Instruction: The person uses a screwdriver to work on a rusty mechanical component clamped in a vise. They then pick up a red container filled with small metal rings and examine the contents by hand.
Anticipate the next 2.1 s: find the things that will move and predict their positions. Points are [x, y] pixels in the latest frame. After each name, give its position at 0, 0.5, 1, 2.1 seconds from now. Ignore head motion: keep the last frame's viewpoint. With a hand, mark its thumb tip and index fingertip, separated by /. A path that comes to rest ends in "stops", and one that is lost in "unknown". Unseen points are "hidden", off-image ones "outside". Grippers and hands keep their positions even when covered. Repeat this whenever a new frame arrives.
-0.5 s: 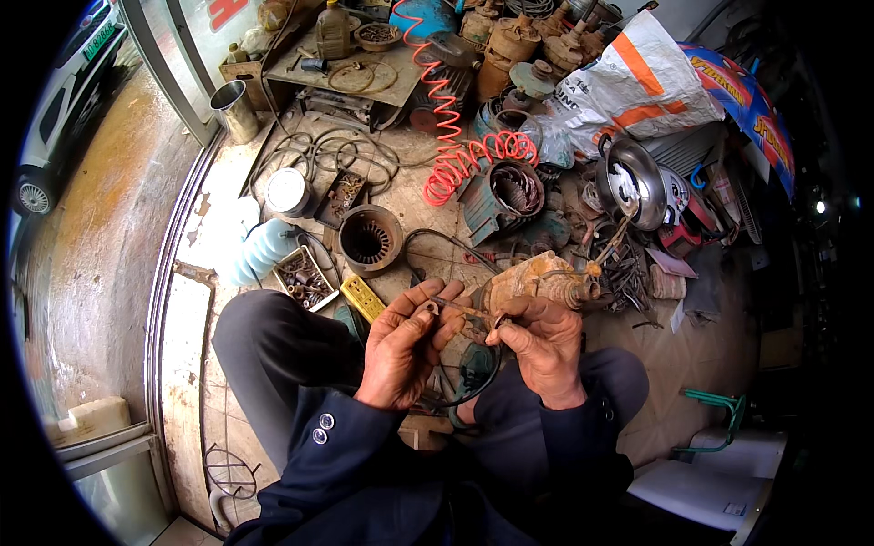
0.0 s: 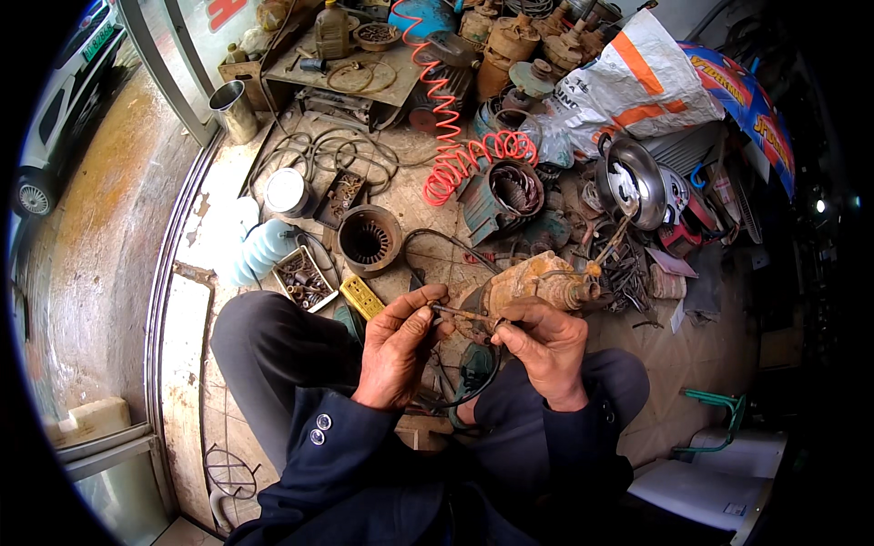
long rusty bolt: [464, 314] [467, 316] [441, 315] [434, 314]
small metal washer ring: [434, 308] [446, 309] [468, 324] [469, 325]
left hand: [429, 310]/[440, 289] [437, 312]/[443, 298] [456, 329]/[463, 317] [460, 334]/[463, 314]
right hand: [505, 332]/[506, 313] [503, 334]/[506, 318] [483, 336]/[487, 321] [481, 335]/[482, 322]

